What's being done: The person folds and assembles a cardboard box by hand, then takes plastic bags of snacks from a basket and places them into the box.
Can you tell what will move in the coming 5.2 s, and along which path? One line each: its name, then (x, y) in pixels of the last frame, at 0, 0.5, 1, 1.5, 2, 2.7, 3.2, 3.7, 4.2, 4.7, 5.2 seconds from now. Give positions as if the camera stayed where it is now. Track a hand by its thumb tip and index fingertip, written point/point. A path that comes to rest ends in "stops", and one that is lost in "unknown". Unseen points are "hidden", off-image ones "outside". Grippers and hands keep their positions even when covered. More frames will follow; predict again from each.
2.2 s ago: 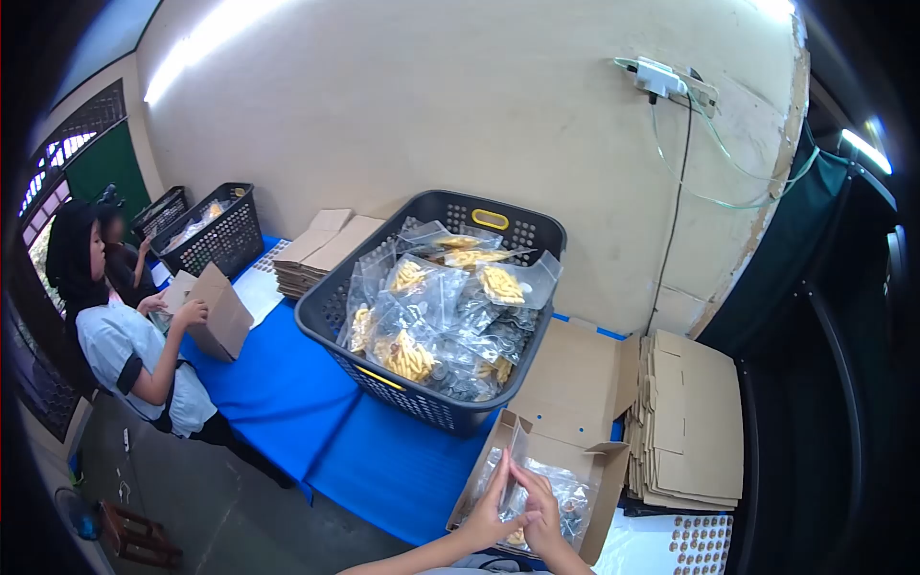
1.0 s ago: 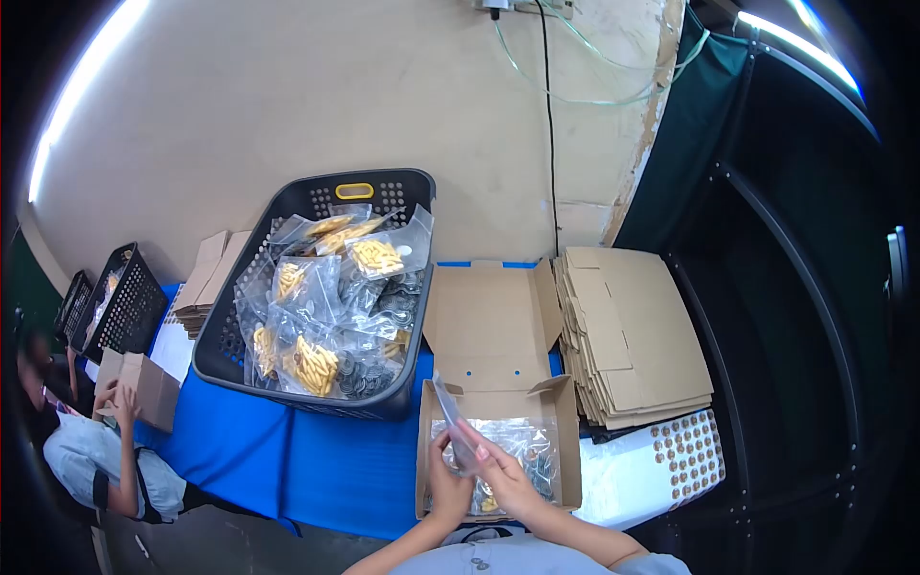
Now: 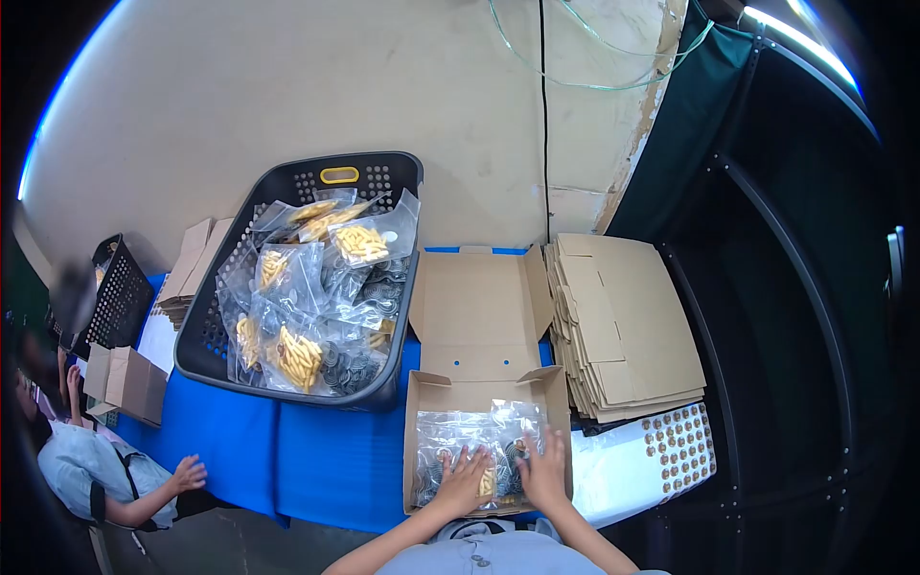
clear bag of yellow snack sticks: (369, 240) (369, 240) (369, 240) (369, 240) (363, 255) (417, 194) (552, 341) (602, 387) (543, 485) (478, 444) (525, 442)
left hand: (494, 498)/(487, 455) (480, 480)/(482, 446) (253, 292)/(261, 282) (262, 331)/(260, 337) (262, 329)/(260, 339) (209, 277)/(240, 278) (478, 484)/(487, 421) (431, 450)/(401, 419) (545, 496)/(538, 476) (436, 468)/(453, 444) (455, 532)/(472, 471)
right hand: (522, 461)/(531, 431) (512, 484)/(510, 458) (446, 371)/(445, 327) (310, 254)/(290, 213) (360, 301)/(328, 254) (466, 235)/(490, 184) (604, 381)/(598, 373) (655, 411)/(649, 402) (571, 490)/(565, 463) (524, 486)/(522, 484) (566, 448)/(550, 431)

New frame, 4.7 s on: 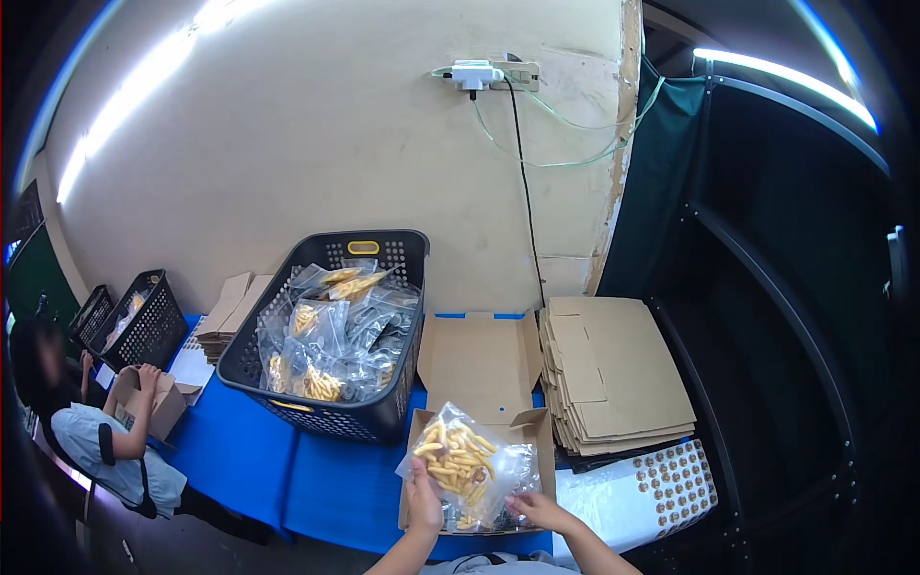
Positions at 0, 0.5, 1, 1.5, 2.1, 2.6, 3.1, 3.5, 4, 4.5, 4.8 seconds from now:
clear bag of yellow snack sticks: (463, 461) (496, 451) (429, 482) (430, 484) (434, 481) (446, 481) (429, 483) (434, 492) (466, 455) (434, 505) (433, 516)
left hand: (418, 461)/(438, 451) (427, 510)/(450, 471) (426, 483)/(430, 473) (428, 489)/(433, 474) (433, 498)/(428, 463) (439, 483)/(439, 454) (422, 478)/(420, 474) (401, 489)/(406, 465) (412, 504)/(425, 464) (435, 499)/(445, 487) (426, 495)/(441, 494)
right hand: (505, 505)/(507, 508) (532, 457)/(520, 446) (441, 478)/(454, 464) (437, 483)/(449, 466) (432, 479)/(448, 466) (456, 473)/(462, 465) (440, 483)/(438, 478) (450, 490)/(440, 488) (468, 489)/(463, 467) (450, 484)/(474, 464) (463, 495)/(462, 487)

